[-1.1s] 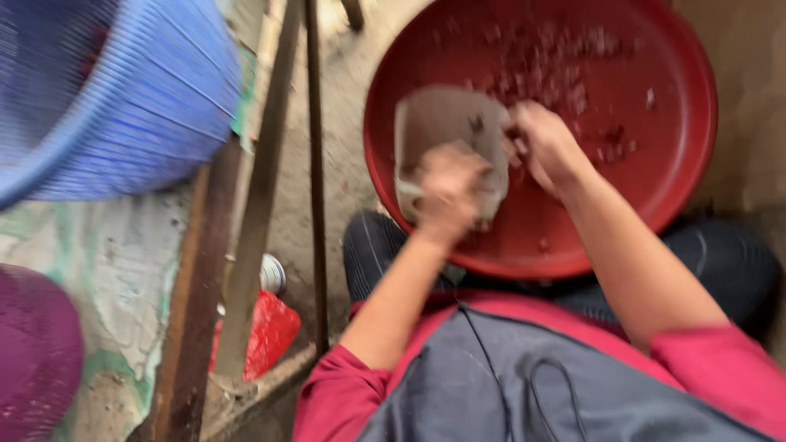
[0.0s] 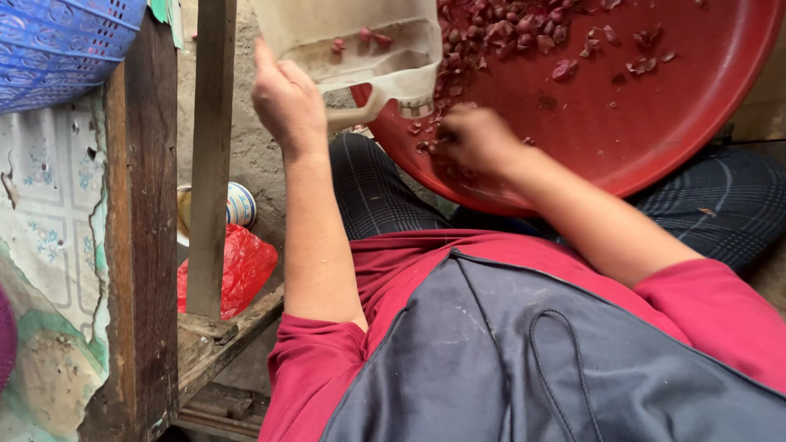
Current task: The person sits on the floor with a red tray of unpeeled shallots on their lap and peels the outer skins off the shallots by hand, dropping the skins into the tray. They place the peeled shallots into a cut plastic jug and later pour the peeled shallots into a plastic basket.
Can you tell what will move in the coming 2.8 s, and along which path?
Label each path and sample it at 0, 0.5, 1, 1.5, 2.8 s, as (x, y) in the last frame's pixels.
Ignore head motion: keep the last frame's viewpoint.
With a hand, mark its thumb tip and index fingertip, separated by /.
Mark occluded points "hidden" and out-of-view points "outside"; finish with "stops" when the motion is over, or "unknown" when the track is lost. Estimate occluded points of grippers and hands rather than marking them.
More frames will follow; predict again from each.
cut translucent plastic jug: (350, 37) (341, 46) (330, 51) (338, 59) (446, 63)
peeled shallot: hidden (423, 29) (379, 59) (381, 80) hidden
left hand: (274, 63)/(259, 30) (265, 76)/(252, 41) (260, 80)/(246, 50) (269, 90)/(255, 61) (367, 83)/(359, 46)
right hand: (443, 139)/(445, 126) (477, 33)/(460, 19) (498, 82)/(494, 70) (471, 39)/(474, 30) (540, 30)/outside

